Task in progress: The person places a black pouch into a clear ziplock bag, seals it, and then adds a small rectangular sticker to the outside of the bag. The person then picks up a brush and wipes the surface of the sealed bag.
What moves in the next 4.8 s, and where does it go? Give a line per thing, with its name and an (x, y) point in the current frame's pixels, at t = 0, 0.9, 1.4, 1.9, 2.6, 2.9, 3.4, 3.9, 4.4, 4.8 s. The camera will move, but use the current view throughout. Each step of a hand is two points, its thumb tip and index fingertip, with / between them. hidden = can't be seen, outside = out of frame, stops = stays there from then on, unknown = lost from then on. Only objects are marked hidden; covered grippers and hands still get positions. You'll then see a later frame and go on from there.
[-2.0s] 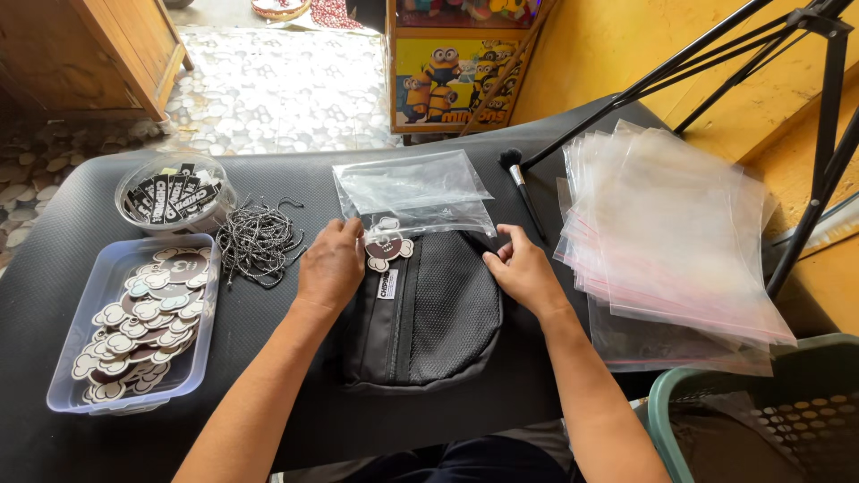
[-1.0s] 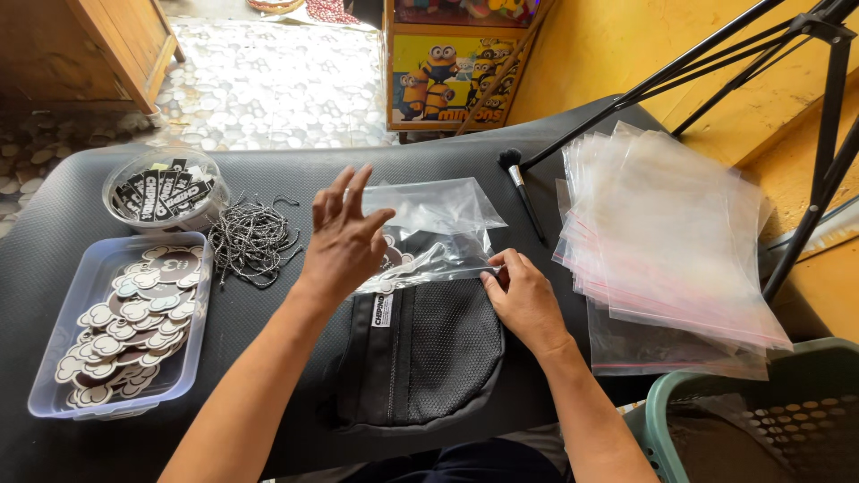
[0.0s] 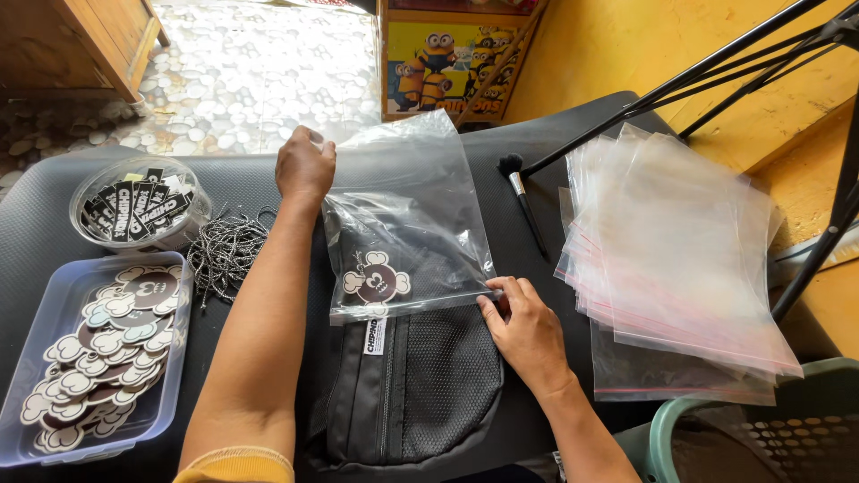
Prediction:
black pouch with skull tag: (413, 342) (409, 331) (405, 286) (399, 282) (392, 277) (392, 280) (389, 278) (387, 271) (390, 261) (393, 238)
clear ziplock bag: (405, 221) (405, 222) (401, 225) (401, 239) stops
left hand: (331, 146)/(320, 143) (322, 324)/(340, 325) (316, 323)/(342, 320) (337, 344)/(349, 335) (337, 342)/(342, 324) (334, 335)/(339, 316) (335, 334)/(340, 328) (334, 341)/(340, 331) (334, 342)/(338, 331) (337, 357)/(348, 336)
right hand: (480, 301)/(488, 287) (423, 459)/(422, 431) (429, 381)/(423, 378) (448, 376)/(448, 370) (426, 353)/(437, 349) (384, 388)/(380, 356) (358, 382)/(356, 374) (352, 379)/(346, 355) (384, 361)/(405, 310) (397, 316)/(421, 277)

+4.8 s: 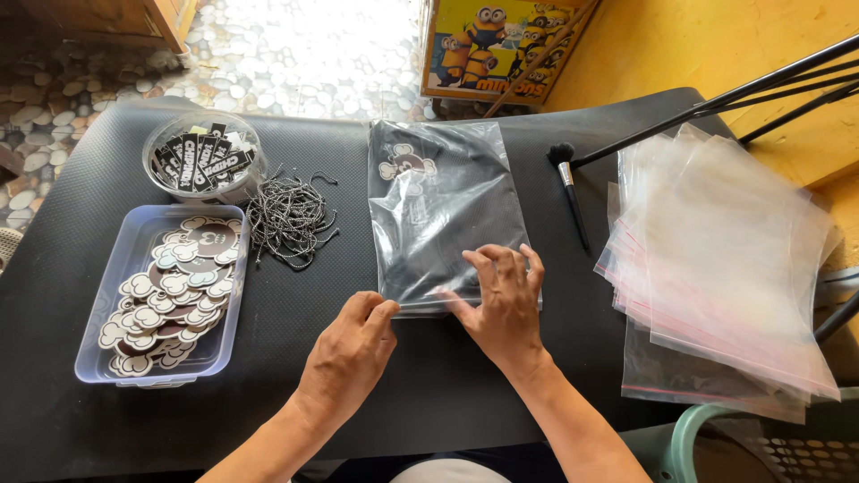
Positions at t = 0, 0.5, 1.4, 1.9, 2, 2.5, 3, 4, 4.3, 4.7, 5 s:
left hand: (380, 322)/(393, 304) (409, 302)/(413, 292) (412, 320)/(447, 296) (422, 322)/(446, 306) (422, 325)/(444, 306) (456, 327)/(470, 325) (458, 330)/(465, 328) (459, 330)/(465, 330) (460, 330)/(465, 331) (461, 327)/(463, 323) (455, 329)/(460, 323)
right hand: (438, 290)/(467, 256) (508, 286)/(499, 272) (533, 306)/(523, 283) (574, 314)/(561, 286) (555, 306)/(554, 292) (544, 312)/(550, 295) (545, 313)/(553, 294) (545, 331)/(534, 312) (539, 340)/(526, 321) (535, 348)/(521, 317) (527, 344)/(518, 316)

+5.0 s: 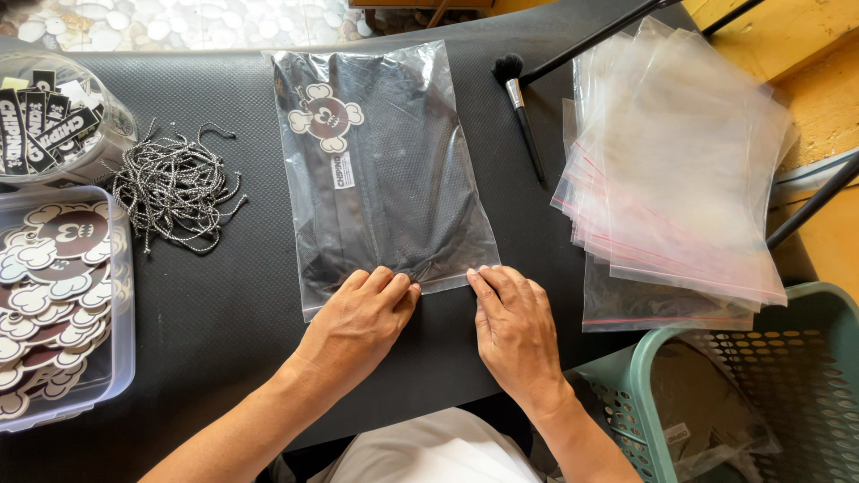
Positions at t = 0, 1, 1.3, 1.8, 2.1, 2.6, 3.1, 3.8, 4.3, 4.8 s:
left hand: (400, 297)/(404, 289) (406, 293)/(405, 290) (399, 295)/(405, 286) (370, 302)/(376, 291) (369, 302)/(375, 295) (371, 303)/(374, 297) (362, 310)/(374, 293) (301, 307)/(296, 279) (314, 322)/(318, 308) (319, 322)/(316, 304)
right hand: (481, 300)/(469, 272) (453, 305)/(442, 278) (443, 308)/(430, 281) (440, 309)/(425, 280) (441, 307)/(424, 282) (439, 315)/(412, 286) (430, 313)/(400, 289) stops

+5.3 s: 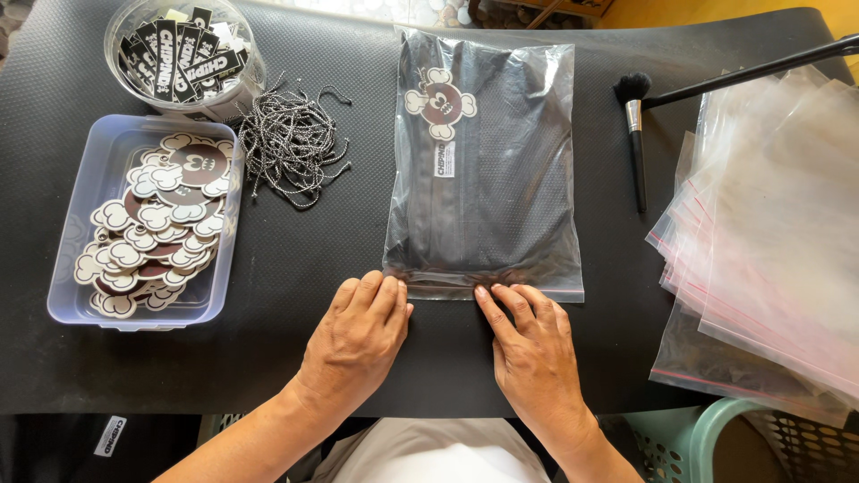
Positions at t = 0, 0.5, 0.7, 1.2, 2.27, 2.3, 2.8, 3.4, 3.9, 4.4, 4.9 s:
left hand: (408, 304)/(403, 283) (402, 304)/(407, 290) (400, 301)/(406, 285) (406, 310)/(417, 285) (432, 304)/(430, 285) (433, 305)/(431, 284) (422, 315)/(438, 287) (434, 322)/(420, 286) (408, 314)/(392, 284) (391, 286)/(381, 270) (393, 276)/(386, 240)
right hand: (504, 326)/(479, 291) (504, 327)/(479, 291) (504, 327)/(478, 291) (504, 327)/(480, 290) (489, 320)/(467, 289) (488, 319)/(465, 290) (475, 323)/(456, 291) (472, 321)/(458, 288) (477, 321)/(460, 287) (501, 318)/(490, 293) (571, 276)/(587, 254)

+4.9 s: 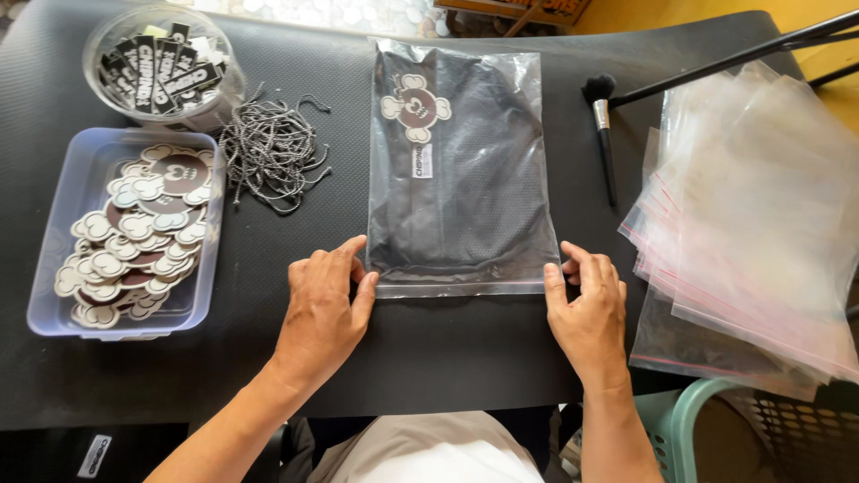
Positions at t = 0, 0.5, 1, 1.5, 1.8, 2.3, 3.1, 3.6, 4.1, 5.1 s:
black pouch with skull tag: (458, 164) (462, 171) (493, 218) (654, 214) (565, 367) (465, 301) (444, 286) (448, 280) stops
clear ziplock bag: (460, 172) (465, 178) (499, 222) (678, 218) (569, 335) (461, 301) (447, 287) (449, 280) stops
left hand: (375, 276)/(367, 242) (388, 281)/(383, 244) (478, 357)/(485, 326) (440, 265)/(441, 227) (432, 239)/(467, 193) (387, 170)/(359, 127) (463, 128)/(448, 130) (493, 144)/(481, 152) stops
right hand: (548, 269)/(563, 247) (546, 319)/(529, 325) (584, 289)/(588, 290) (844, 210)/outside (769, 297)/(715, 251) (479, 166)/(492, 168) (530, 151)/(531, 117) (532, 153)/(534, 110) (533, 149)/(530, 115) (523, 144)/(522, 149)

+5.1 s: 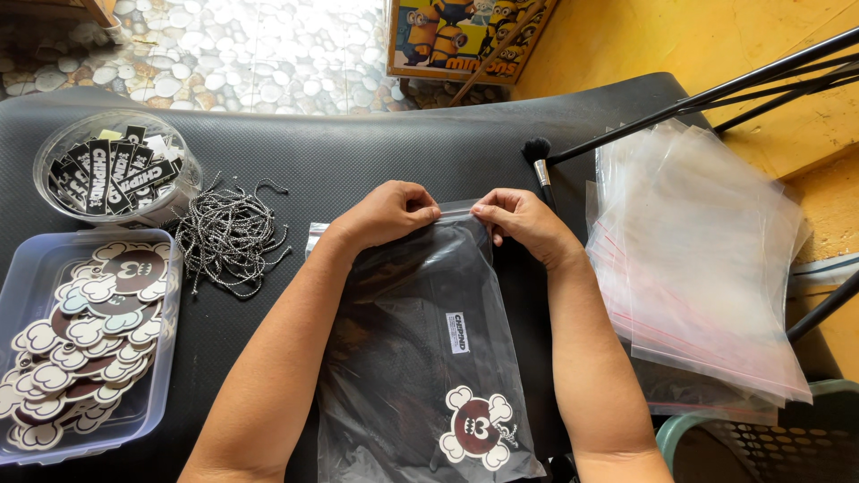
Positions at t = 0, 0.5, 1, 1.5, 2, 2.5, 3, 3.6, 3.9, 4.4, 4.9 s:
left hand: (441, 213)/(439, 214) (434, 206)/(431, 215) (437, 210)/(434, 216) (438, 213)/(435, 216) (440, 216)/(436, 217) (434, 210)/(430, 212) (434, 200)/(433, 206) (434, 199)/(432, 206) (431, 196)/(429, 204) (432, 195)/(427, 200) (453, 184)/(448, 193)
right hand: (474, 208)/(473, 212) (473, 208)/(475, 211) (473, 207)/(475, 211) (474, 210)/(474, 211) (473, 207)/(471, 211) (471, 205)/(471, 208) (488, 180)/(476, 188) (463, 193)/(463, 196) (483, 188)/(480, 195) stops

